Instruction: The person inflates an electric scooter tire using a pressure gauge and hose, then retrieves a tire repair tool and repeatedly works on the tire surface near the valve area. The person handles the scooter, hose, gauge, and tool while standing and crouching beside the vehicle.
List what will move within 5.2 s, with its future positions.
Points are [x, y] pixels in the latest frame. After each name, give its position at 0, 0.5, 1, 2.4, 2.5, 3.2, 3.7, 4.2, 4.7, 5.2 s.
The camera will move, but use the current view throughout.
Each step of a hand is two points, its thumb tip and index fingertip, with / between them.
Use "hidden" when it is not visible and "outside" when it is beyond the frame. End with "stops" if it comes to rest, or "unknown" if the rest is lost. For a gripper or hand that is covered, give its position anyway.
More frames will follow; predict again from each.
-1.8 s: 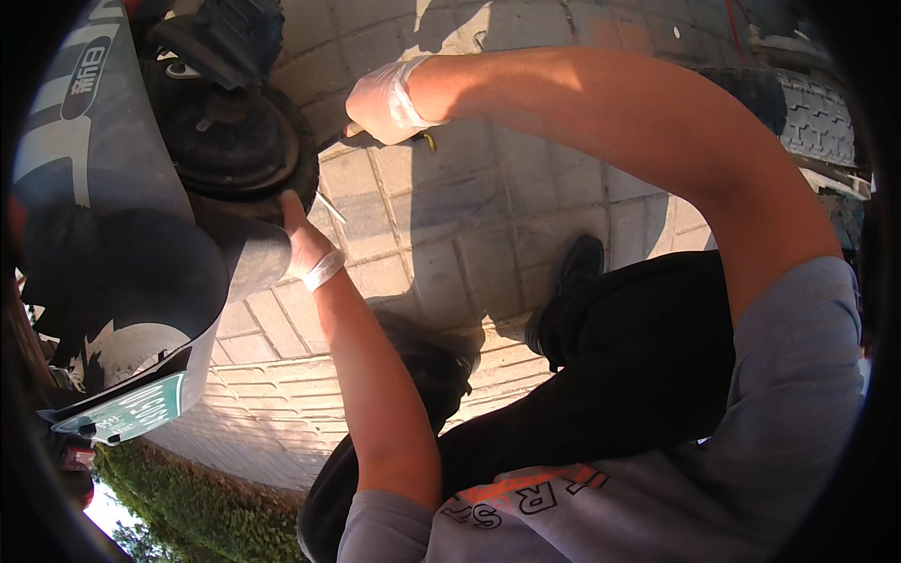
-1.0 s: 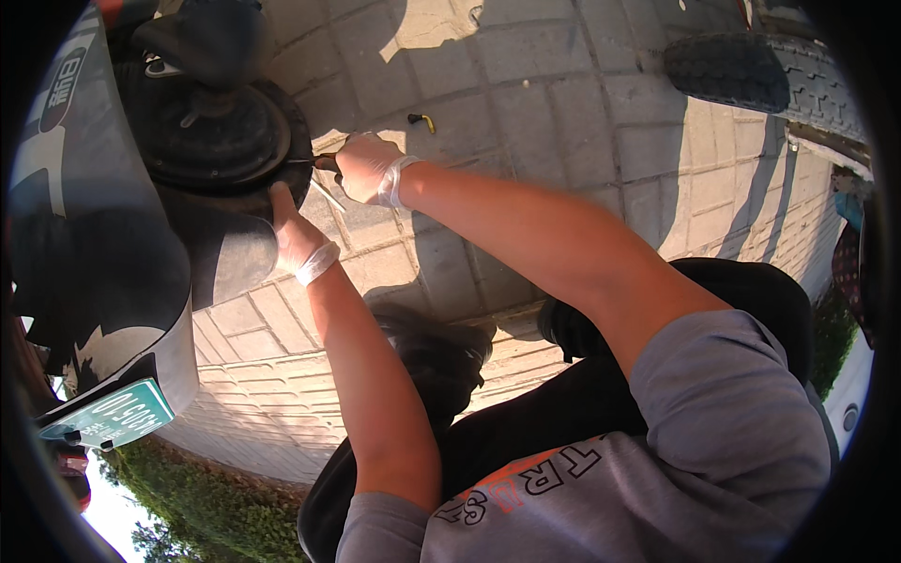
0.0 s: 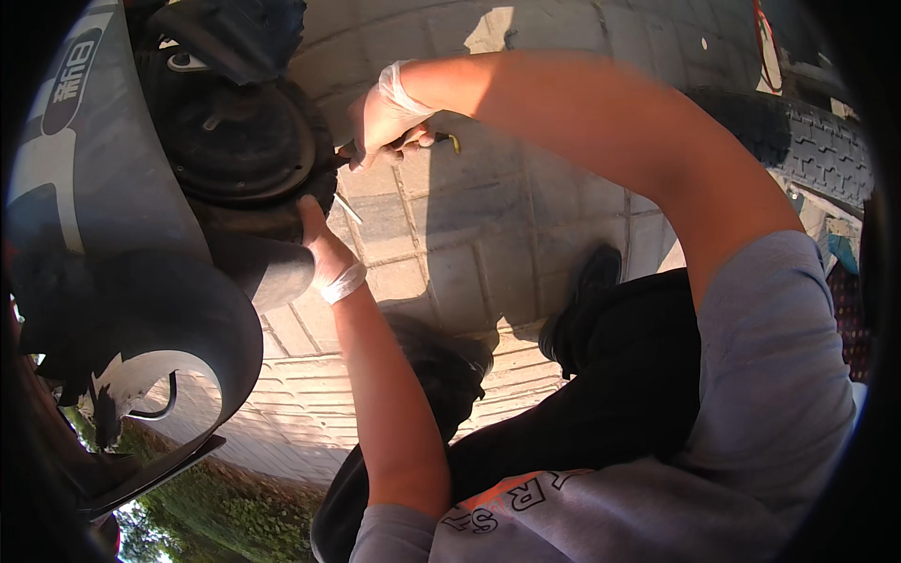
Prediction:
long-nose pliers: [346, 153] [494, 89] [513, 90] [447, 120] [453, 118] [509, 130] [507, 142] [510, 138] [500, 131] [487, 129]
small black rubber piece: hidden [450, 79] [489, 88] [445, 98] stops
right hand: [357, 176]/[390, 159] [504, 116]/[534, 119] [550, 104]/[548, 98] [476, 120]/[470, 113] [484, 115]/[479, 109] [545, 135]/[535, 128] [546, 153]/[537, 142] [551, 152]/[544, 140] [540, 146]/[530, 133] [540, 147]/[517, 128]

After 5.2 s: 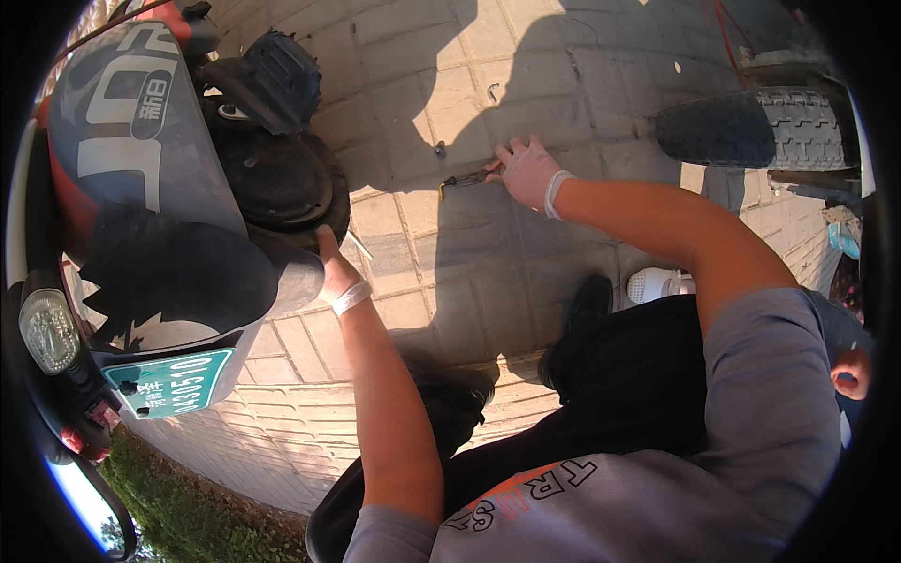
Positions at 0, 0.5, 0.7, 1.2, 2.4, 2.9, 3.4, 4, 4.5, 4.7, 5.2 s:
long-nose pliers: [483, 175] [485, 180] [482, 186] [478, 179] outside hidden [89, 92] [242, 105] [261, 118] [264, 100] [277, 78]
bent brass valve stem with black rubber base: [446, 183] [440, 187] [437, 188] [436, 182] outside hidden hidden [157, 35] [182, 47] [190, 28] [208, 10]
left hand: [327, 224]/[303, 225] [324, 224]/[302, 225] [325, 223]/[304, 224] [325, 223]/[300, 222] [330, 226]/[307, 225] [341, 221]/[315, 227] [338, 218]/[324, 218] [335, 222]/[318, 223] [330, 222]/[324, 225] [335, 224]/[316, 226] [328, 225]/[309, 226]
right hand: [530, 187]/[509, 172] [522, 193]/[516, 182] [517, 196]/[517, 193] [515, 193]/[510, 180] outside/[441, 34] unknown

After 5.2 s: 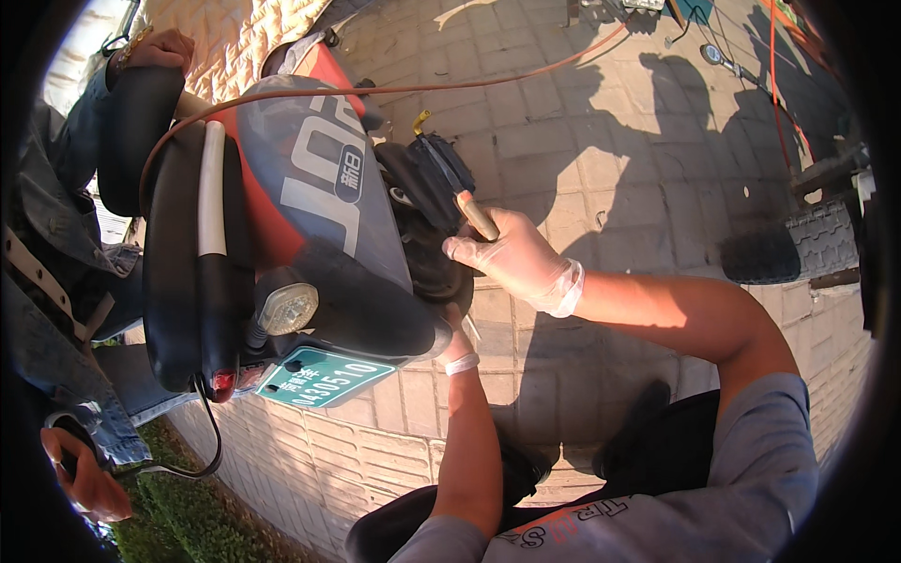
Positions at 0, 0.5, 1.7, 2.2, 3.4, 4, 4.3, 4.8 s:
long-nose pliers: [463, 196] [480, 198] [506, 315] [494, 314] [514, 251] [456, 225] [476, 161] [498, 203]
bent brass valve stem with black rubber base: [420, 125] [429, 136] [471, 311] [456, 323] [532, 315] stops
left hand: [450, 304]/[432, 300] [443, 305]/[415, 301] [440, 303]/[406, 306] [434, 313]/[409, 304] [434, 316]/[405, 307] [430, 325]/[381, 318] [428, 328]/[358, 335] [432, 320]/[363, 314]
right hand: [446, 243]/[464, 251] [471, 243]/[492, 254] [517, 332]/[537, 328] [502, 321]/[531, 327] [528, 258]/[541, 250] [479, 220]/[487, 212] [478, 176]/[488, 170] [511, 212]/[522, 206]

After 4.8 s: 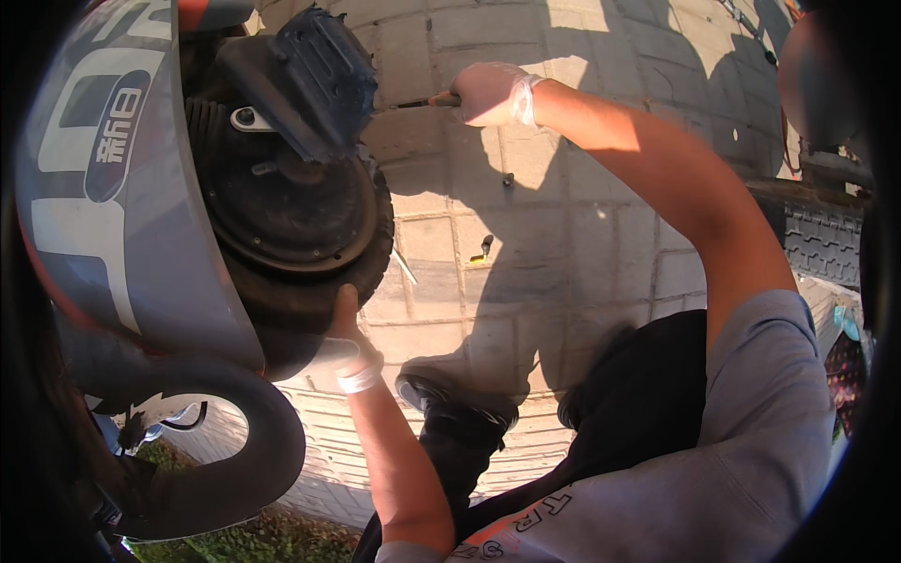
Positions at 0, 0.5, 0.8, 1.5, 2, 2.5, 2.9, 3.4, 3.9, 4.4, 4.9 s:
long-nose pliers: [431, 101] [445, 162] [427, 248] [396, 230] [390, 236] [510, 236] [503, 220] [505, 239] [424, 252] [408, 246] [406, 262]
bent brass valve stem with black rubber base: [483, 252] [483, 252] [483, 252] [483, 252] [483, 252] [483, 252] [483, 252] [477, 265] [369, 271] [361, 275] [353, 273]
left hand: [347, 288]/[249, 309] [352, 281]/[311, 266] [357, 279]/[316, 263] [359, 281]/[310, 262] [345, 271]/[275, 269] [355, 277]/[305, 262] [354, 276]/[304, 259] unknown
right hand: [452, 114]/[467, 105] [459, 189]/[477, 183] [446, 274]/[467, 256] [416, 239]/[417, 226] [418, 243]/[419, 225] [526, 241]/[537, 227] [520, 216]/[520, 209] [521, 235]/[530, 222] [469, 263]/[479, 240] [450, 264]/[467, 233] [448, 282]/[465, 260]

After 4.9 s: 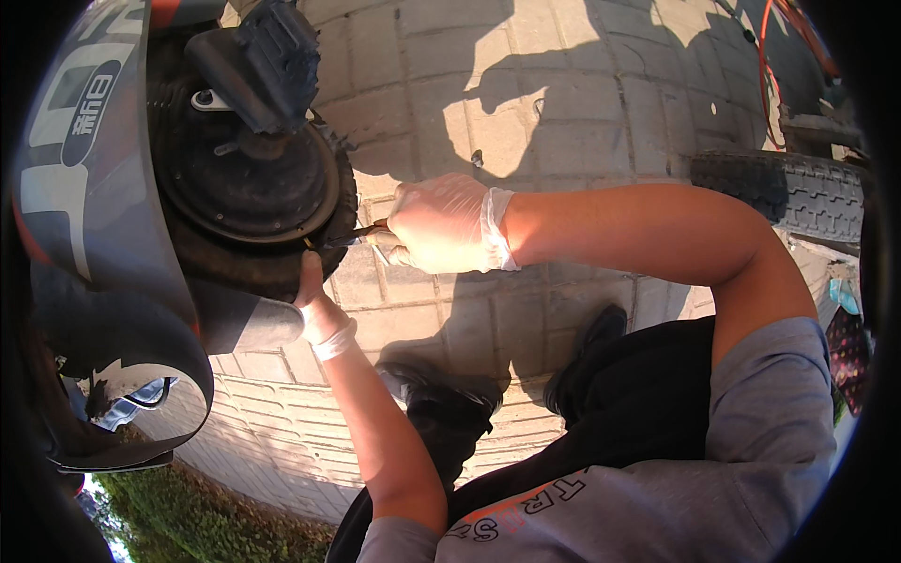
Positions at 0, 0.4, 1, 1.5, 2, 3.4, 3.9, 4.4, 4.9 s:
long-nose pliers: [366, 234] [370, 242] [370, 231] [361, 240] [364, 250] [366, 275] [375, 250] [377, 258] [375, 264]
left hand: [315, 253]/[277, 239] [319, 256]/[278, 241] [315, 258]/[242, 245] [310, 250]/[243, 234] [318, 256]/[265, 243] [313, 261]/[256, 243] [316, 258]/[280, 240] stops
right hand: [409, 253]/[427, 231] [417, 263]/[424, 244] [416, 251]/[424, 226] [417, 246]/[418, 226] [416, 272]/[419, 248] [397, 304]/[404, 284] [415, 274]/[428, 263] [402, 289]/[405, 273] [402, 293]/[406, 278]

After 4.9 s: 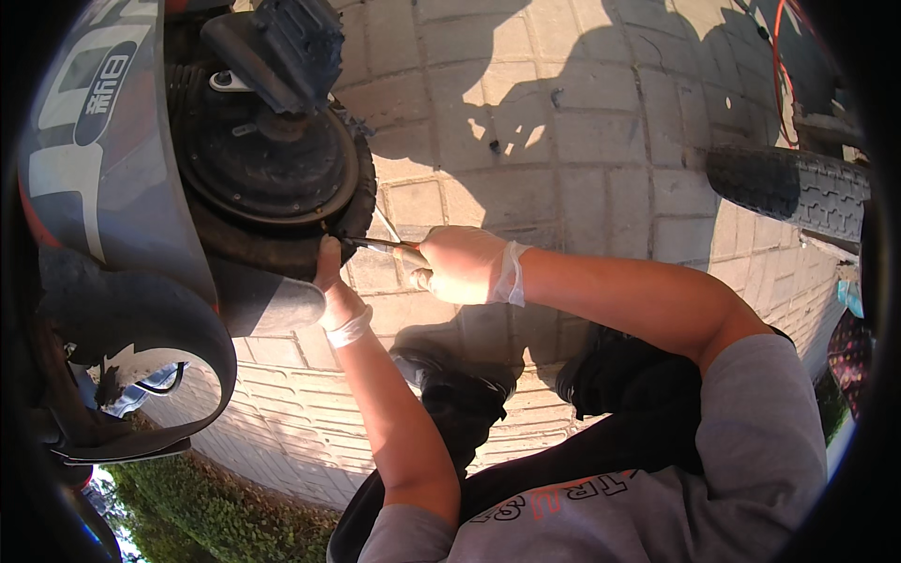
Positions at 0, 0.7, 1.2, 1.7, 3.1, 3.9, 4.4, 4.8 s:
long-nose pliers: [393, 248] [378, 250] [383, 245] [383, 231] [386, 203] [374, 193] [405, 244] [380, 254]
right hand: [420, 277]/[424, 263] [401, 280]/[424, 276] [395, 267]/[415, 259] [395, 248]/[411, 238] [417, 212]/[426, 209] [391, 196]/[381, 194] [434, 266]/[464, 258] [383, 273]/[411, 297]

